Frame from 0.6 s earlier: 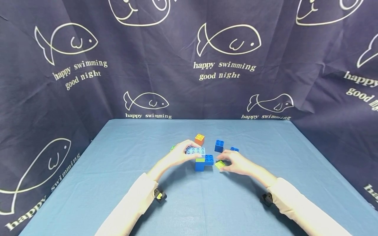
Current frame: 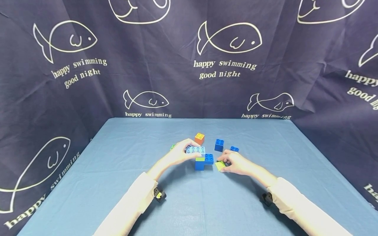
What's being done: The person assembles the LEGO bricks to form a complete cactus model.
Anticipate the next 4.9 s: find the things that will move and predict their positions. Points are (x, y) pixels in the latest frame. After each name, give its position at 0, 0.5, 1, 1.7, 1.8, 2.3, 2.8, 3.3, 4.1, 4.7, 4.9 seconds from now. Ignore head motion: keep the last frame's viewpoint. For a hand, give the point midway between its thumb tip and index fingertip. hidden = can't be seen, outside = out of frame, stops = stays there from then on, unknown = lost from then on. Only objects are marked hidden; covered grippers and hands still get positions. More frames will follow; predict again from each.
lime green LEGO brick: (220, 166) (220, 166) (221, 163) (221, 156) (221, 155) (217, 154) (214, 155) stops
right hand: (223, 166) (224, 167) (224, 164) (223, 157) (223, 156) (219, 156) (216, 157) stops

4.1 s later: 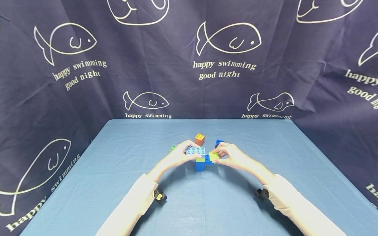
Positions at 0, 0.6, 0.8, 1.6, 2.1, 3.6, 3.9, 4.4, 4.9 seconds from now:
right hand: (216, 159) (215, 159) (215, 159) (215, 159) (219, 157) (234, 149) (235, 151) stops

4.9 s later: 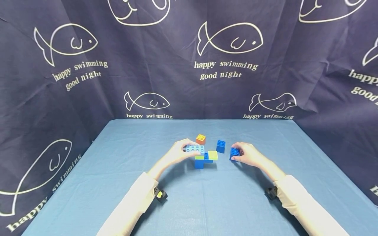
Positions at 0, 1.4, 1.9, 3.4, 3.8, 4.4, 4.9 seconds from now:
dark blue square LEGO brick: (235, 153) (227, 148) (221, 148) (218, 150) stops
right hand: (235, 153) (228, 147) (223, 148) (220, 151) stops

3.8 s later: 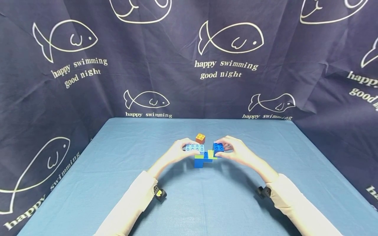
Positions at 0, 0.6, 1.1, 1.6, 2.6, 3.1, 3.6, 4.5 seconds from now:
right hand: (219, 150) (219, 150) (219, 150) (221, 150) (226, 144) stops

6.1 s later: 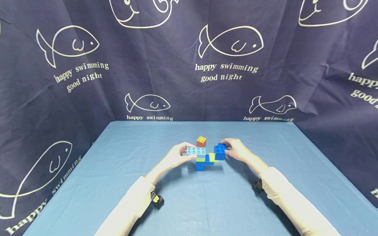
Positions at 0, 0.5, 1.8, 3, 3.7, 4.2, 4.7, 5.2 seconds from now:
dark blue square LEGO brick: (223, 145) (226, 146) (226, 139) (214, 137) (206, 142) (203, 145) stops
right hand: (227, 148) (229, 146) (230, 139) (217, 136) (208, 142) (205, 145) stops

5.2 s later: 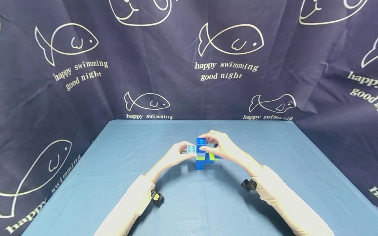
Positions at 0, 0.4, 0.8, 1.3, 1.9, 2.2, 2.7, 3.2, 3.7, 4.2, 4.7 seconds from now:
right hand: (204, 144) (204, 144) (204, 145) (204, 145) (204, 146) (206, 144) (213, 141) (214, 137) (213, 136) (211, 134) (209, 135)

